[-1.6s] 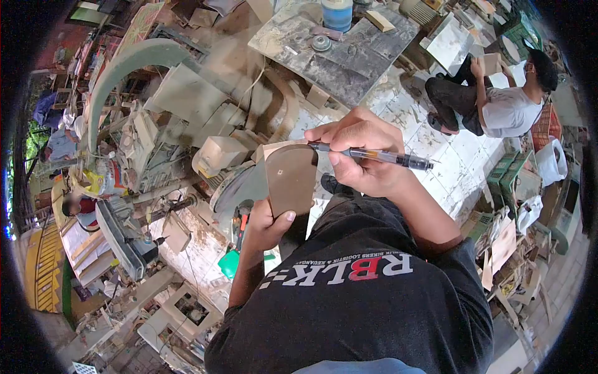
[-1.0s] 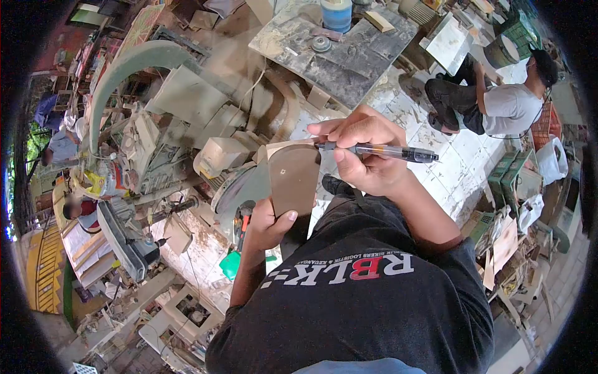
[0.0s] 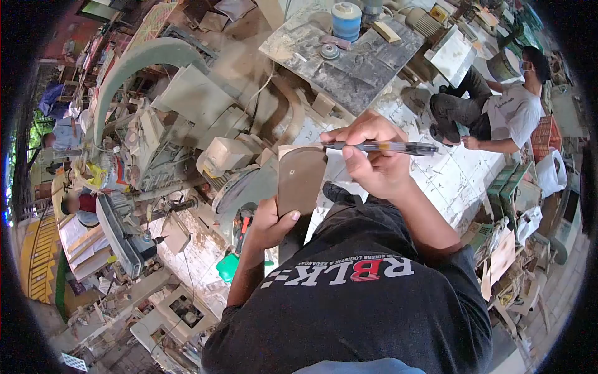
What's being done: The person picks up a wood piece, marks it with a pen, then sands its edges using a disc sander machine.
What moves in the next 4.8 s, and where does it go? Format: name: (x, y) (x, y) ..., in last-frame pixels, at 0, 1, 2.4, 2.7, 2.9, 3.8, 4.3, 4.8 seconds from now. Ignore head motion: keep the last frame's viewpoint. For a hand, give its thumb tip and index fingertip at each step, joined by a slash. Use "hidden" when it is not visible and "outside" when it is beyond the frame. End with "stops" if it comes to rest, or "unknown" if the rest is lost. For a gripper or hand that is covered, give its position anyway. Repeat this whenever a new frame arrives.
light wooden plank with a small hole: (299, 179) (268, 158) (251, 145) (246, 150) (238, 153) (258, 150) (345, 66) (372, 95)
dark brown wooden template with a rounded end: (300, 189) (295, 138) (304, 109) (303, 116) (294, 118) (343, 86) (347, 90) (347, 90)
black and clear pen: (381, 147) (329, 166) (343, 141) (340, 141) (332, 145) (347, 90) (376, 70) (369, 67)
left hand: (295, 210)/(306, 200) (227, 151)/(253, 129) (208, 133)/(242, 112) (189, 129)/(220, 108) (183, 136)/(211, 113) (216, 122)/(245, 112) (332, 47)/(351, 57) (358, 91)/(372, 93)
right hand: (339, 150)/(348, 143) (319, 184)/(320, 156) (324, 165)/(329, 137) (321, 164)/(325, 137) (313, 167)/(317, 140) (350, 100)/(353, 89) (378, 77)/(378, 75) (390, 77)/(386, 71)

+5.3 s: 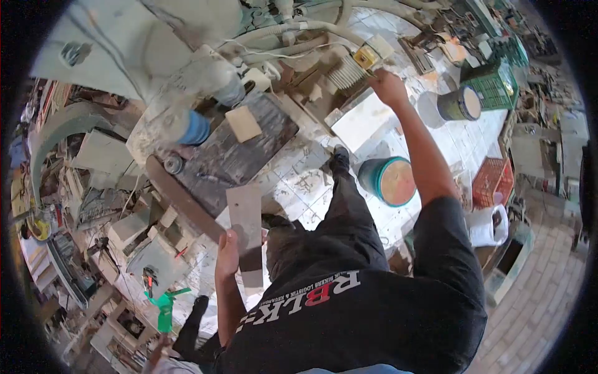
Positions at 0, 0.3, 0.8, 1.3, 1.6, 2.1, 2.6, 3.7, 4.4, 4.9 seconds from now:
light wooden plank with a small hole: (247, 234) (320, 207) (362, 205) (383, 181) (417, 141) (398, 104) (391, 103) (389, 107) (391, 99) (391, 107)
left hand: (227, 230)/(251, 225) (305, 197)/(316, 205) (353, 199)/(356, 201) (374, 181)/(361, 168) (398, 151)/(395, 150) (391, 128)/(380, 117) (387, 118)/(373, 110) (383, 122)/(368, 112) (389, 116)/(372, 107) (384, 122)/(370, 110)
right hand: (369, 79)/(373, 75) (360, 56)/(361, 50) (365, 55)/(364, 51) (400, 204)/(394, 167) (429, 148)/(421, 130) (406, 111)/(399, 102) (401, 108)/(394, 101) (399, 114)/(392, 106) (401, 103)/(393, 95) (402, 114)/(396, 106)

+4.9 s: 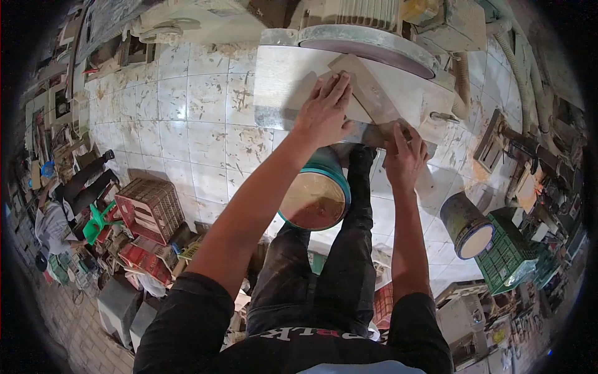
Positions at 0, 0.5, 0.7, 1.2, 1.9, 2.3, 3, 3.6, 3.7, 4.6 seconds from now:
light wooden plank with a small hole: (386, 117) (398, 110) (390, 113) (364, 126) (399, 104) (399, 110) (372, 125) (354, 127) (352, 127) (288, 111)
left hand: (348, 120)/(346, 83) (357, 120)/(351, 84) (352, 117)/(347, 81) (331, 107)/(337, 78) (361, 115)/(351, 82) (356, 112)/(346, 81) (347, 107)/(342, 75) (344, 103)/(340, 73) (345, 103)/(341, 72) (318, 109)/(320, 81)
right hand: (391, 146)/(395, 127) (401, 134)/(403, 114) (393, 141)/(398, 121) (356, 152)/(369, 134) (408, 130)/(407, 108) (403, 136)/(404, 114) (365, 151)/(377, 131) (343, 151)/(360, 135) (339, 151)/(357, 136) (348, 103)/(347, 81)

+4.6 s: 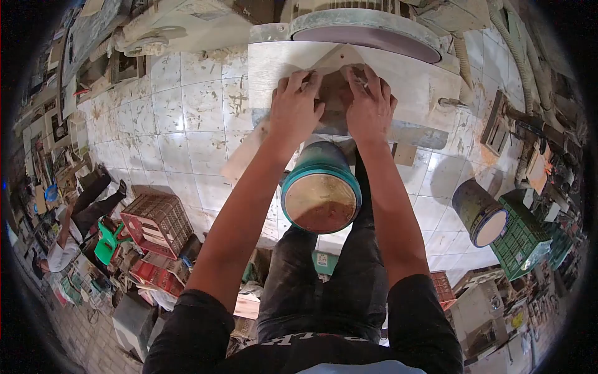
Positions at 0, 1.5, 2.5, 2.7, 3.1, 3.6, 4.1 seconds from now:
light wooden plank with a small hole: (288, 110) (283, 106) (274, 95) (283, 106) (321, 114) (320, 113) (290, 106)
left hand: (319, 106)/(318, 75) (319, 98)/(316, 72) (309, 89)/(313, 65) (318, 99)/(320, 70) (342, 107)/(329, 82) (340, 105)/(327, 79) (323, 99)/(322, 70)
right hand: (351, 96)/(348, 72) (345, 88)/(345, 69) (339, 86)/(347, 67) (347, 86)/(350, 68) (359, 85)/(356, 65) (359, 85)/(356, 65) (352, 87)/(353, 67)

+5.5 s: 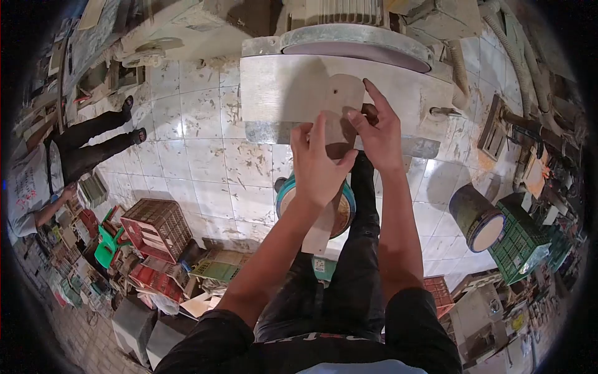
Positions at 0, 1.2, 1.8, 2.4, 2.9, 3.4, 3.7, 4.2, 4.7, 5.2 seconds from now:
light wooden plank with a small hole: (333, 154) (369, 131) (397, 105) (395, 116) (366, 131) (350, 132) (372, 124) (283, 132) (268, 84) (267, 86)
left hand: (346, 152)/(321, 111) (342, 116)/(334, 112) (357, 115)/(349, 90) (361, 112)/(346, 84) (353, 108)/(340, 80) (344, 104)/(337, 77) (338, 119)/(327, 94) (299, 140)/(290, 105) (278, 95)/(273, 71) (277, 96)/(273, 72)
right hand: (346, 111)/(364, 82) (369, 162)/(387, 131) (406, 129)/(406, 105) (396, 140)/(401, 117) (356, 154)/(373, 135) (339, 156)/(359, 138) (378, 152)/(387, 128) (343, 141)/(352, 126) (334, 103)/(337, 86) (334, 98)/(337, 82)

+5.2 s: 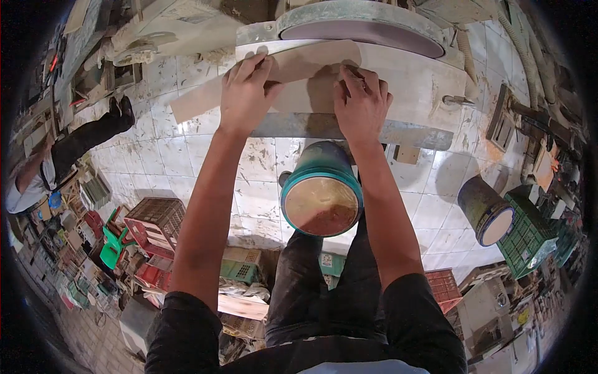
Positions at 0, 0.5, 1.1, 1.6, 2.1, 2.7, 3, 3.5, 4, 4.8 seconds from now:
light wooden plank with a small hole: (265, 75) (291, 111) (344, 127) (359, 131) (294, 117) (267, 72) (268, 74) (283, 101) (314, 118) (348, 140)
left hand: (277, 85)/(271, 60) (310, 120)/(300, 90) (340, 134)/(327, 106) (340, 139)/(326, 115) (308, 131)/(315, 95) (268, 84)/(268, 55) (271, 89)/(269, 60) (293, 115)/(285, 87) (328, 133)/(310, 109) (361, 158)/(334, 142)
right hand: (339, 85)/(342, 69) (340, 79)/(352, 65) (349, 88)/(352, 65) (369, 176)/(375, 150) (351, 129)/(356, 108) (335, 91)/(344, 68) (336, 87)/(345, 65) (347, 84)/(350, 63) (357, 78)/(354, 59) (366, 94)/(371, 76)

